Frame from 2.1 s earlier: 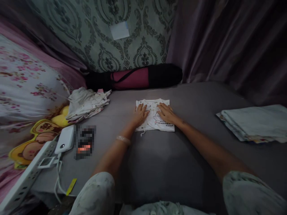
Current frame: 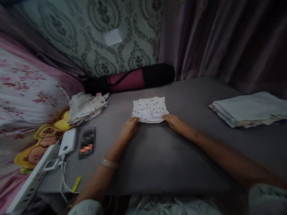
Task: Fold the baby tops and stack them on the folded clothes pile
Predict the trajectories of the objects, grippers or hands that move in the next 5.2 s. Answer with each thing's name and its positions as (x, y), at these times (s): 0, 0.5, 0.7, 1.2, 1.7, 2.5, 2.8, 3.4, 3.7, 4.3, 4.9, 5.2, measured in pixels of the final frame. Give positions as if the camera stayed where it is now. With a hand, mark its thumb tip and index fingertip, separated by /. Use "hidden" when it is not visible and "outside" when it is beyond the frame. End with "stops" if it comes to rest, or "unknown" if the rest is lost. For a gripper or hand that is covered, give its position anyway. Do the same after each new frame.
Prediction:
white baby top with dots and cartoon print: (151, 110) (152, 120) (152, 119) (153, 115) (152, 113) stops
left hand: (135, 124)/(140, 120) (135, 138)/(142, 135) (136, 135)/(141, 132) (137, 113)/(140, 111) (137, 109)/(140, 108) (132, 114)/(131, 118) (135, 116)/(134, 119) (133, 118)/(132, 117) (138, 112)/(138, 110) (149, 114)/(147, 109) stops
right hand: (169, 120)/(161, 121) (178, 133)/(168, 132) (178, 130)/(168, 131) (169, 111)/(161, 110) (165, 106)/(161, 105) (170, 109)/(171, 114) unknown

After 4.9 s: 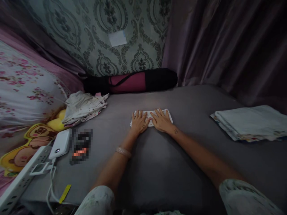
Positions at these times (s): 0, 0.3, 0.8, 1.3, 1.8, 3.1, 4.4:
left hand: (150, 119)/(147, 113) (150, 120)/(146, 114) (142, 119)/(138, 115) (137, 118)/(136, 115) (137, 118)/(136, 115) (124, 115)/(126, 112) (142, 118)/(140, 112)
right hand: (153, 120)/(151, 113) (152, 121)/(151, 114) (158, 118)/(162, 111) (158, 118)/(162, 112) (152, 118)/(153, 112) (136, 119)/(137, 113) (146, 119)/(145, 113)

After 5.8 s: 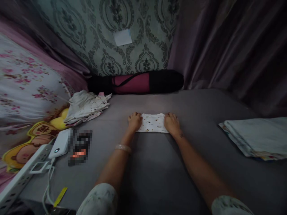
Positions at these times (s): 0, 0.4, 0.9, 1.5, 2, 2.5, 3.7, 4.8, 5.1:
white baby top with dots and cartoon print: (153, 123) (153, 123) (155, 109) (152, 121) stops
left hand: (142, 117)/(141, 115) (138, 119)/(140, 116) (139, 105)/(141, 102) (133, 127)/(140, 124) (144, 119)/(146, 113) (150, 120)/(149, 114) (139, 119)/(139, 114) (134, 118)/(137, 114) (133, 117)/(135, 114)
right hand: (166, 118)/(166, 117) (167, 117)/(166, 114) (176, 107)/(172, 104) (173, 126)/(166, 126) (155, 117)/(154, 111) (151, 122)/(150, 115) (159, 119)/(162, 112) (149, 120)/(151, 113) (146, 121)/(148, 114)

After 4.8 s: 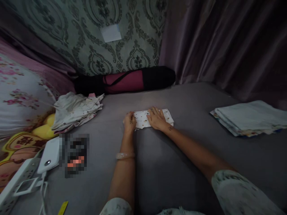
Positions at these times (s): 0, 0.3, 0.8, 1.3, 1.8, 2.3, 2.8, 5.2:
white baby top with dots and cartoon print: (151, 118) (151, 119) (153, 118) (152, 119) (153, 118) (152, 119) (152, 119) (159, 117)
left hand: (132, 116)/(134, 112) (131, 115)/(133, 112) (127, 115)/(129, 111) (123, 115)/(126, 111) (122, 115)/(124, 111) (144, 114)/(145, 108) (146, 116)/(145, 111) (145, 110)/(141, 104)
right hand: (148, 116)/(149, 109) (145, 117)/(146, 111) (140, 118)/(141, 112) (134, 119)/(136, 113) (129, 122)/(130, 114) (147, 114)/(146, 107) (149, 117)/(148, 111) unknown

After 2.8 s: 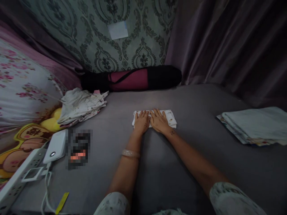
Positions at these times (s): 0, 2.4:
white baby top with dots and cartoon print: (155, 119) (162, 117)
left hand: (149, 116)/(148, 111) (147, 110)/(144, 104)

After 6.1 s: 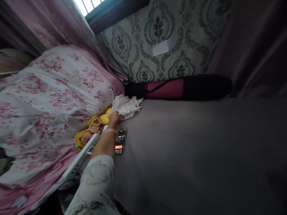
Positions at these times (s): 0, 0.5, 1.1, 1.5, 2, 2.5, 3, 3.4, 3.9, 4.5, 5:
cream long-sleeved patterned baby top: (126, 106) (130, 106) (183, 117) (189, 125) (206, 134) (214, 135) (204, 136) (202, 136) (201, 132) (205, 123) (213, 120)
left hand: (121, 115)/(120, 114) (130, 91)/(130, 91) (179, 90)/(180, 90) (184, 96)/(178, 96) (198, 122)/(191, 118) (191, 129)/(189, 129) (181, 123)/(178, 124) (182, 122)/(180, 123) (181, 116)/(179, 117) (178, 101)/(174, 102) (184, 95)/(181, 95)

